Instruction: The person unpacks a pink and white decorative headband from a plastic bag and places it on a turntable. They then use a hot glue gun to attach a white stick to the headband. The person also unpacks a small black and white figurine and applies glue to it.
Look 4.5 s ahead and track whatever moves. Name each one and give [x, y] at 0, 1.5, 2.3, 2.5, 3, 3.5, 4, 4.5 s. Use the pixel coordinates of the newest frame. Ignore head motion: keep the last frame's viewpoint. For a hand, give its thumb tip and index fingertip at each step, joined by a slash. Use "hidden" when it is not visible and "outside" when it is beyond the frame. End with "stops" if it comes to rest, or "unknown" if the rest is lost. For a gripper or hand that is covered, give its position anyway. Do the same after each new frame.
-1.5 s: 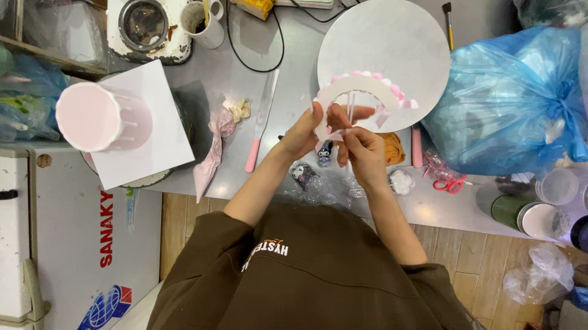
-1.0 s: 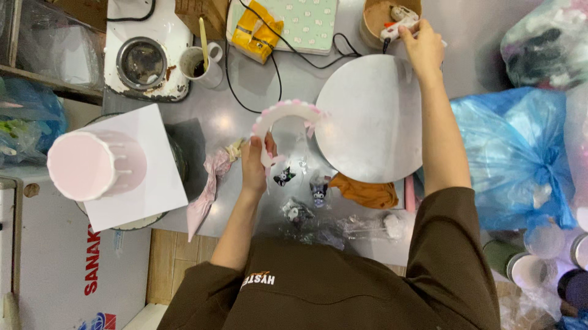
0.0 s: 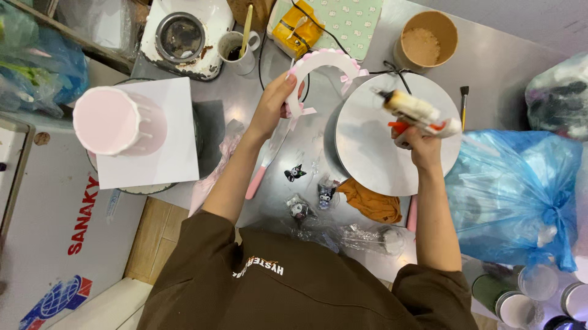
pink and white pom-pom headband arch: [320, 60] [311, 45] [333, 57] [328, 48] [277, 79] [344, 106] [324, 138] [322, 181]
white hot glue gun: [415, 112] [388, 133] [363, 150] [366, 146] [448, 58] [442, 83] hidden hidden
thin white stick: hidden hidden hidden hidden [254, 157] [325, 191] [307, 208] [303, 231]
left hand: [290, 76]/[298, 94] [287, 75]/[300, 89] [305, 84]/[318, 99] [295, 78]/[309, 92] [241, 111]/[265, 123] [292, 136]/[322, 148] [270, 165]/[298, 183] [270, 198]/[296, 205]
right hand: [405, 123]/[404, 113] [367, 139]/[385, 131] [346, 155]/[374, 153] [360, 154]/[378, 147] [452, 54]/[445, 50] [323, 164]/[311, 167] [326, 206]/[323, 208] [307, 249]/[311, 243]

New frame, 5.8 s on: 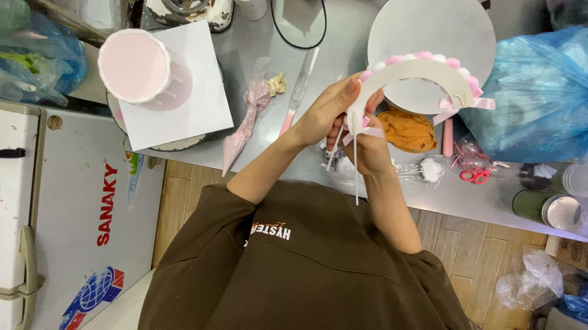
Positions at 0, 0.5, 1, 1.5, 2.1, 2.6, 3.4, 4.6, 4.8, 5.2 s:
pink and white pom-pom headband arch: [413, 69] [399, 44] [403, 59] [392, 76] [368, 107] [361, 94] [362, 95] [367, 84] [374, 82] [377, 70]
thin white stick: [356, 160] [346, 136] [347, 143] [342, 161] [338, 169] [337, 171] [340, 171] [315, 144] [319, 140] [319, 138]
thin white stick: [335, 147] [393, 122] [378, 149] [513, 108] [451, 101] [397, 116] [392, 116] [386, 152] [389, 156] [396, 145]
left hand: [351, 81]/[380, 91] [350, 58]/[379, 43] [355, 67]/[385, 56] [347, 83]/[367, 100] [371, 89]/[391, 102] [369, 86]/[379, 93] [369, 85]/[381, 91] [397, 79]/[391, 93] [410, 80]/[390, 94] [411, 69]/[385, 84]
right hand: [354, 124]/[340, 121] [372, 132]/[369, 128] [345, 138]/[350, 145] [460, 112]/[445, 87] [443, 121]/[421, 108] [406, 133]/[405, 113] [400, 131]/[400, 112] [425, 117]/[409, 117] [419, 115]/[411, 110] [399, 132]/[399, 130]

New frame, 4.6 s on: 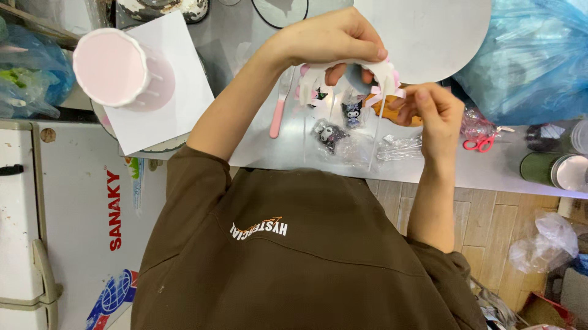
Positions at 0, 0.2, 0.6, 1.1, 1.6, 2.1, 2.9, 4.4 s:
pink and white pom-pom headband arch: [349, 64] [357, 62] [359, 49] [363, 68] [378, 49] [389, 53] [430, 35] outside
thin white stick: [304, 133] [308, 129] [308, 127] [315, 125] [318, 114] [323, 128] [345, 93] [374, 36]
thin white stick: [377, 133] [383, 137] [390, 125] [386, 137] [382, 140] [390, 130] [397, 130] [417, 57]
left hand: [380, 55]/[376, 71] [393, 55]/[375, 72] [394, 42]/[369, 62] [397, 66]/[384, 56] [344, 39]/[365, 54] [340, 69]/[352, 76] [362, 64]/[380, 44] [294, 88]/[310, 89]
right hand: [416, 92]/[400, 95] [410, 92]/[402, 87] [391, 112]/[391, 109] [419, 74]/[404, 79] [422, 72]/[419, 78] [426, 75]/[419, 69] [453, 79]/[444, 72] [460, 6]/[452, 7]

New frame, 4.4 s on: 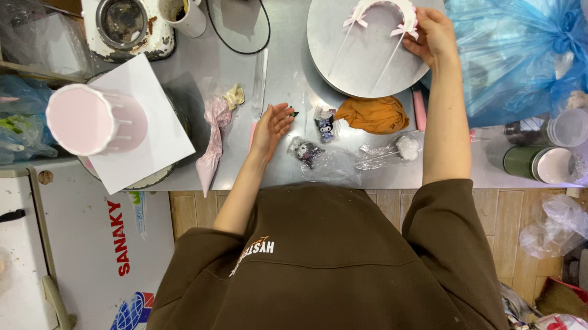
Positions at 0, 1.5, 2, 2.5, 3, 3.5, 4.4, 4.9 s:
pink and white pom-pom headband arch: [386, 4] [423, 40] stops
white cloud topper on a stick: [407, 147] [463, 137] [440, 130] [472, 114] [459, 112] [458, 104] [478, 135] [498, 122]
long clear plastic bag: [388, 153] [425, 157] [421, 149] [437, 143] [420, 150] [423, 144] [438, 164] [449, 158]
left hand: [270, 106]/[287, 105] [327, 111]/[331, 113] [381, 143]/[379, 140] [401, 160]/[398, 136] [381, 166]/[382, 164] [383, 162]/[398, 148] [347, 153]/[349, 142] [349, 170]/[347, 162]
right hand: [423, 10]/[416, 11] [456, 148]/[473, 134] [442, 148]/[460, 134] [470, 132]/[478, 121] [458, 130]/[463, 118] [462, 120]/[459, 107] [492, 157]/[480, 106] [501, 136]/[494, 116]

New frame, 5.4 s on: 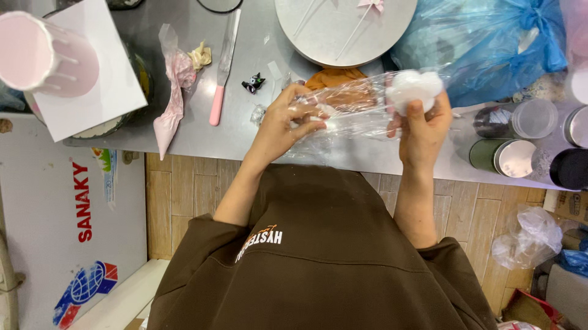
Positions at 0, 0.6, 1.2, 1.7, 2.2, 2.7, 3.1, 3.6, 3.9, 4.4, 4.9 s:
white cloud topper on a stick: [413, 91] [299, 60] [352, 178] [344, 166] [323, 148] [292, 120] [276, 135] [277, 129] [277, 126] [278, 119] [327, 111]
long clear plastic bag: [363, 105] outside [444, 141] stops
small red-handled scissors: hidden hidden hidden hidden [463, 139] [362, 141] [310, 139] [310, 143] [311, 143] [336, 149] [301, 157]
left hand: [323, 125]/[325, 113] [212, 90]/[211, 91] [342, 134]/[345, 143] [335, 153]/[337, 152] [322, 124]/[325, 111] [303, 101]/[307, 97] [309, 107]/[312, 96] [321, 112]/[328, 102] [321, 111]/[327, 104] [306, 124]/[304, 122] [310, 110]/[306, 108]
right hand: [420, 101]/[417, 81] [548, 141]/[554, 136] [437, 127]/[442, 125] [431, 98]/[466, 92] [456, 139]/[452, 135] [370, 145]/[369, 113] [346, 139]/[344, 109] [344, 139]/[342, 114] [337, 131]/[341, 120] [349, 155]/[352, 123] [345, 134]/[341, 110]

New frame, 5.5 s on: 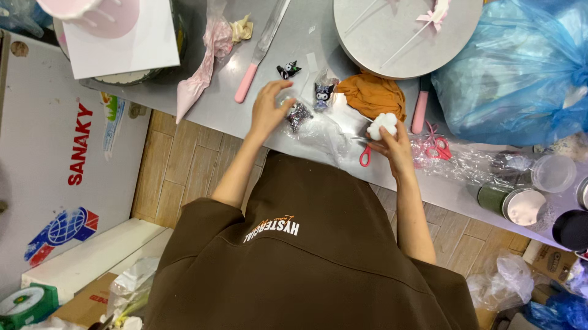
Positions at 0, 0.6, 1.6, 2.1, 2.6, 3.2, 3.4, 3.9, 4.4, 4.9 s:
white cloud topper on a stick: [382, 126] [372, 139] [372, 139] [372, 139] [372, 139] [372, 139] [372, 139] [372, 139] hidden hidden
black and white figurine in clear wrapper: [297, 114] [292, 81] [367, 121] [341, 110] [348, 111] [350, 133] [358, 128] [345, 145] [351, 145] [372, 124]
left hand: [299, 105]/[293, 86] [282, 75]/[269, 79] [323, 104]/[315, 103] [285, 91]/[278, 91] [331, 125]/[332, 105] [344, 139]/[333, 133] [345, 139]/[338, 124] [345, 123]/[339, 119] [345, 131]/[342, 127] [311, 89]/[308, 90]
right hand: [381, 128]/[385, 120] [328, 144]/[341, 110] [397, 107]/[403, 101] [388, 124]/[397, 113] [353, 128]/[359, 123] [363, 138]/[367, 125] [362, 138]/[371, 132] [355, 137]/[363, 127] [350, 136]/[355, 129] [385, 144]/[388, 148]

